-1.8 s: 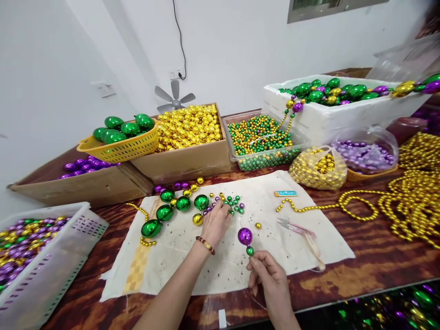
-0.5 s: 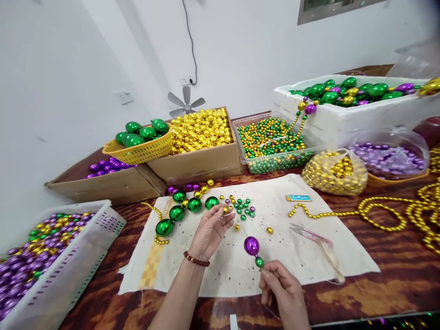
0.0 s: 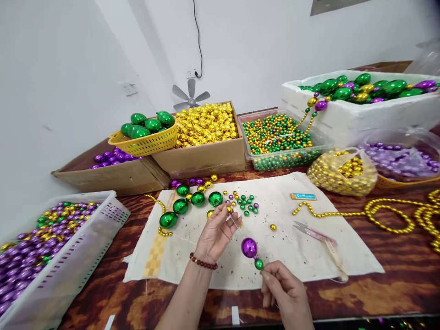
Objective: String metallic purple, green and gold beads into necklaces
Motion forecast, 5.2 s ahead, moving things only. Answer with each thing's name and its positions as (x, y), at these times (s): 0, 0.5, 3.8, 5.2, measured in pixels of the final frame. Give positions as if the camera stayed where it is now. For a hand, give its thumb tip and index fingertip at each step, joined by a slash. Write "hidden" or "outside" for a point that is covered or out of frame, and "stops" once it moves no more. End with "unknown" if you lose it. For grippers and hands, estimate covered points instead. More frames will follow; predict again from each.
large purple bead: (249, 247) (247, 243) (140, 281) (140, 281)
small green bead: (258, 264) (257, 260) (128, 282) (128, 282)
small gold bead: (229, 209) (234, 213) hidden (150, 280)
large green bead: (168, 220) (168, 220) (193, 243) (198, 239)
long threaded beading needle: (243, 235) (240, 229) hidden (235, 272)
left hand: (227, 209)/(228, 205) (233, 215)/(233, 206) (205, 246)/(196, 216) (196, 235)/(197, 216)
right hand: (265, 270)/(265, 284) (262, 265)/(261, 276) (302, 271)/(295, 257) (255, 312)/(247, 310)

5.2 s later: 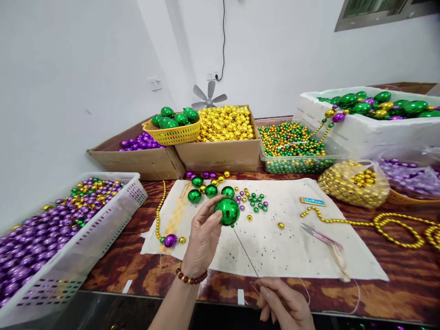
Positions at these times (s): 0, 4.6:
large green bead: (227, 212) (252, 234)
left hand: (220, 212)/(221, 197) (252, 236)/(249, 215)

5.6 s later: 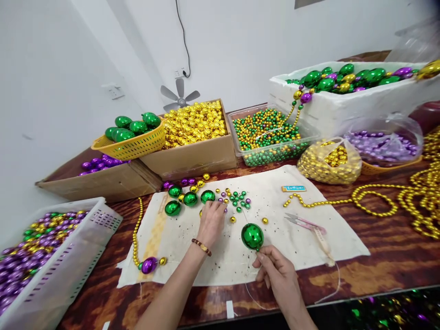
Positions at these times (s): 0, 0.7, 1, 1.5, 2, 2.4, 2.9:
large green bead: (252, 237) (251, 239) (250, 240) (244, 252) (242, 256) (235, 245) (246, 265)
small purple bead: hidden hidden (218, 216) (217, 213) (218, 214) (233, 225) (251, 244)
long threaded beading needle: (247, 221) (245, 223) (243, 224) (235, 234) (232, 235) (244, 234) (260, 234)
left hand: (225, 210)/(229, 207) (227, 216)/(230, 213) (228, 213)/(231, 207) (215, 211)/(219, 205) (217, 213)/(220, 209) (231, 222)/(236, 221) (252, 233)/(255, 236)
right hand: (260, 252)/(259, 260) (261, 255)/(260, 265) (260, 256)/(260, 267) (256, 269)/(259, 284) (254, 272)/(259, 288) (240, 262)/(243, 274) (262, 234)/(260, 231)

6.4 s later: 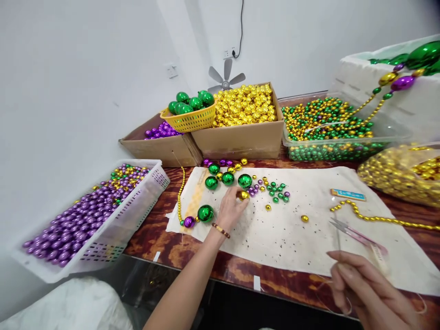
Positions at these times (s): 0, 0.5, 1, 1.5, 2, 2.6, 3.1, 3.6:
large gold bead: (243, 195) (269, 212) (266, 209) (261, 204) (262, 205) (280, 226) (295, 233) (299, 234)
long threaded beading needle: (338, 235) (290, 230) (284, 239) (275, 242) (275, 242) (281, 239) (288, 214) (293, 214)
left hand: (249, 199)/(246, 193) (271, 217)/(269, 203) (268, 214)/(265, 199) (258, 203)/(259, 193) (257, 203)/(260, 194) (281, 228)/(279, 214) (267, 204)/(271, 200) (276, 201)/(278, 197)
right hand: (340, 270)/(331, 253) (299, 257)/(289, 252) (300, 273)/(290, 269) (293, 277)/(285, 275) (291, 275)/(283, 273) (286, 255)/(278, 251) (304, 251)/(299, 249) (305, 252)/(301, 253)

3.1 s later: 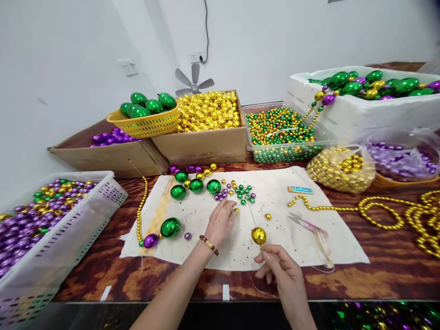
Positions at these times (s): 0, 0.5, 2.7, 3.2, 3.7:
large gold bead: (258, 236) (261, 236) hidden hidden (249, 244)
large purple bead: hidden hidden hidden (187, 164) (224, 192)
long threaded beading needle: (252, 217) (256, 217) hidden hidden (240, 218)
left hand: (234, 210)/(238, 205) (243, 205)/(244, 201) (192, 166)/(189, 168) (190, 166)/(190, 159) (227, 197)/(225, 185)

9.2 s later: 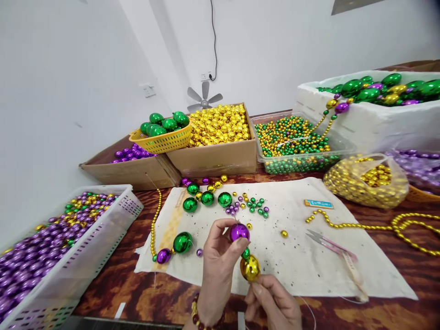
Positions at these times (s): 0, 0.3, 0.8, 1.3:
large gold bead: (250, 268) (256, 265) (269, 259) (285, 258)
small green bead: (245, 253) (249, 248) (263, 244) (279, 242)
large purple bead: (239, 235) (242, 232) (256, 228) (274, 226)
long threaded beading needle: (254, 280) (262, 276) (273, 272) (289, 271)
left hand: (243, 236)/(236, 224) (244, 232)/(242, 219) (248, 224)/(249, 217) (250, 225)/(255, 223)
right hand: (256, 281)/(253, 292) (264, 277)/(263, 287) (278, 273)/(275, 284) (292, 275)/(289, 282)

